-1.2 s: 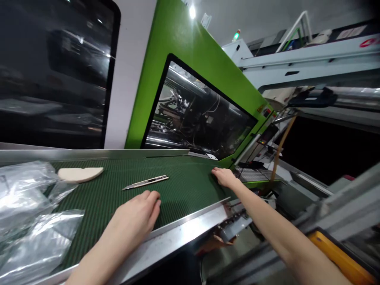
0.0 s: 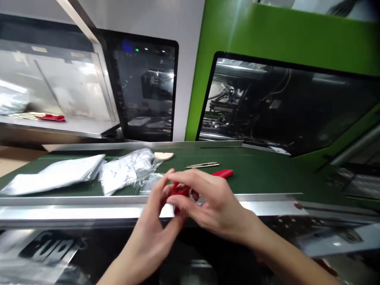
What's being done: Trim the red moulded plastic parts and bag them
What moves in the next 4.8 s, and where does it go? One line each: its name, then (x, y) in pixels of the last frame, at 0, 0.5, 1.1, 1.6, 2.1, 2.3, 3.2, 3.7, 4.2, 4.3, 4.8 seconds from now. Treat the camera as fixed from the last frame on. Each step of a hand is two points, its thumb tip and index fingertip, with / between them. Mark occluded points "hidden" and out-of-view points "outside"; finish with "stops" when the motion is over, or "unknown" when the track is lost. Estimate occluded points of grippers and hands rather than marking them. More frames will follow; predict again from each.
red moulded plastic part: (180, 194) outside outside outside outside outside outside outside outside outside outside
cream-handled trimming knife: (202, 165) (199, 165) outside outside outside outside outside outside outside outside outside
left hand: (181, 208)/(169, 175) outside outside outside outside outside outside outside outside outside outside
right hand: (181, 185)/(172, 172) (196, 163)/(199, 168) outside outside outside outside unknown

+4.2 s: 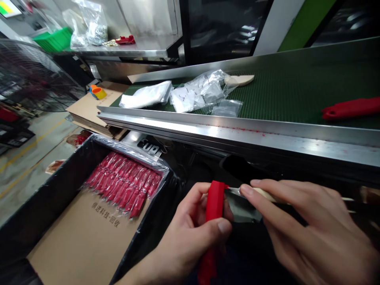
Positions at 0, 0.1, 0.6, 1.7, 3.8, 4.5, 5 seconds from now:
red moulded plastic part: (212, 222) (212, 222) (208, 233) (207, 242) (285, 97) stops
red moulded plastic part: (353, 109) (353, 109) (353, 109) (353, 109) outside (259, 202) (241, 190)
cream-handled trimming knife: (265, 195) (265, 192) (262, 198) (255, 199) hidden outside (321, 217)
left hand: (232, 221)/(225, 200) (238, 233)/(229, 210) (221, 216)/(227, 203) (210, 207)/(230, 212) outside (234, 205)/(234, 184) (227, 204)/(222, 187)
right hand: (271, 208)/(244, 192) (271, 205)/(247, 187) (266, 212)/(243, 199) (264, 215)/(241, 203) unknown

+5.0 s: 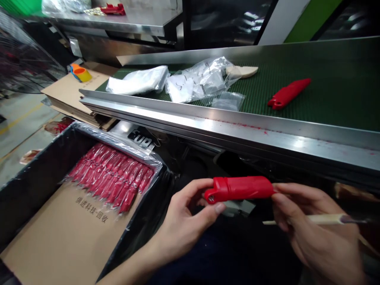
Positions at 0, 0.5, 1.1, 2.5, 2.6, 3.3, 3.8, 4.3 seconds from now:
red moulded plastic part: (239, 189) (212, 209) (204, 223) (200, 230) (199, 231) (198, 224) (193, 202) (191, 218)
cream-handled trimming knife: (321, 219) (262, 187) (225, 184) (227, 189) (227, 189) (229, 199) (225, 226) (238, 182)
left hand: (226, 206)/(220, 186) (226, 206)/(224, 179) (211, 205)/(212, 189) (197, 195)/(210, 198) (198, 195)/(210, 199) (194, 186)/(209, 190) (188, 166)/(203, 176) (213, 200)/(205, 184)
right hand: (271, 197)/(274, 187) (231, 182)/(234, 171) (251, 203)/(224, 185) (258, 204)/(228, 187) (255, 204)/(225, 187) (250, 212)/(218, 200) (231, 236)/(204, 225) (256, 202)/(226, 185)

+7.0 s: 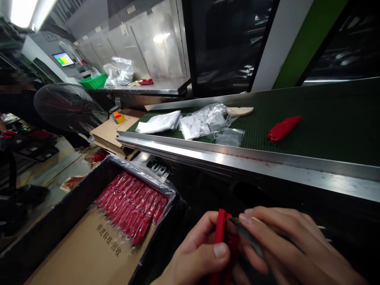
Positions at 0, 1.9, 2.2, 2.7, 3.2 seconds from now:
red moulded plastic part: (220, 241) (208, 276) (229, 273) (223, 265) (214, 214)
cream-handled trimming knife: hidden hidden (283, 249) (285, 224) (231, 248)
left hand: (226, 251)/(236, 235) (208, 228)/(241, 254) (226, 239)/(248, 247) (230, 235)/(238, 227) (203, 184)/(218, 180)

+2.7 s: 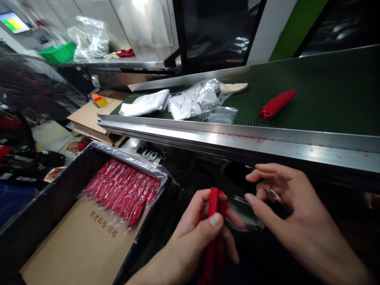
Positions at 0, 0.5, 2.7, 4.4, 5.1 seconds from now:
red moulded plastic part: (213, 237) (204, 191) (179, 188) (277, 216) (274, 215)
cream-handled trimming knife: (274, 195) (224, 219) hidden (345, 120) (345, 120)
small clear plastic bag: (223, 116) (223, 116) (231, 94) (240, 185) (229, 185)
left hand: (220, 210)/(228, 201) (193, 163)/(209, 157) (185, 176)/(187, 172) (219, 191)/(219, 190) (215, 177)/(213, 182)
right hand: (252, 195)/(258, 171) (242, 245)/(215, 229) (238, 86)/(246, 87) (308, 265)/(309, 257) (298, 264)/(296, 268)

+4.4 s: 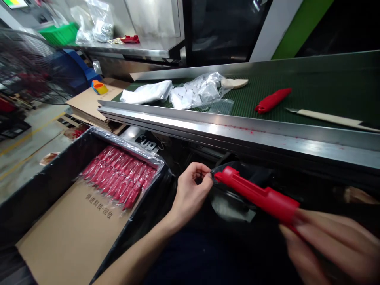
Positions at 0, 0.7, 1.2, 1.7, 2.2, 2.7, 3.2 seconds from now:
red moulded plastic part: (258, 196) (256, 195) (250, 172) (234, 205) (228, 190) (232, 190) (235, 191)
small clear plastic bag: (229, 168) (219, 167) (222, 170) (226, 170) (240, 172) (231, 164) (224, 165)
left hand: (210, 174)/(210, 174) (207, 161)/(205, 166) (207, 168)/(206, 170) (212, 166)/(204, 165) (214, 180)/(215, 178) (212, 166)/(212, 167) (218, 165)/(220, 170)
right hand: (279, 235)/(279, 226) (271, 234)/(268, 234) (262, 206)/(262, 199) (250, 203)/(239, 187) (231, 186)/(227, 184) unknown

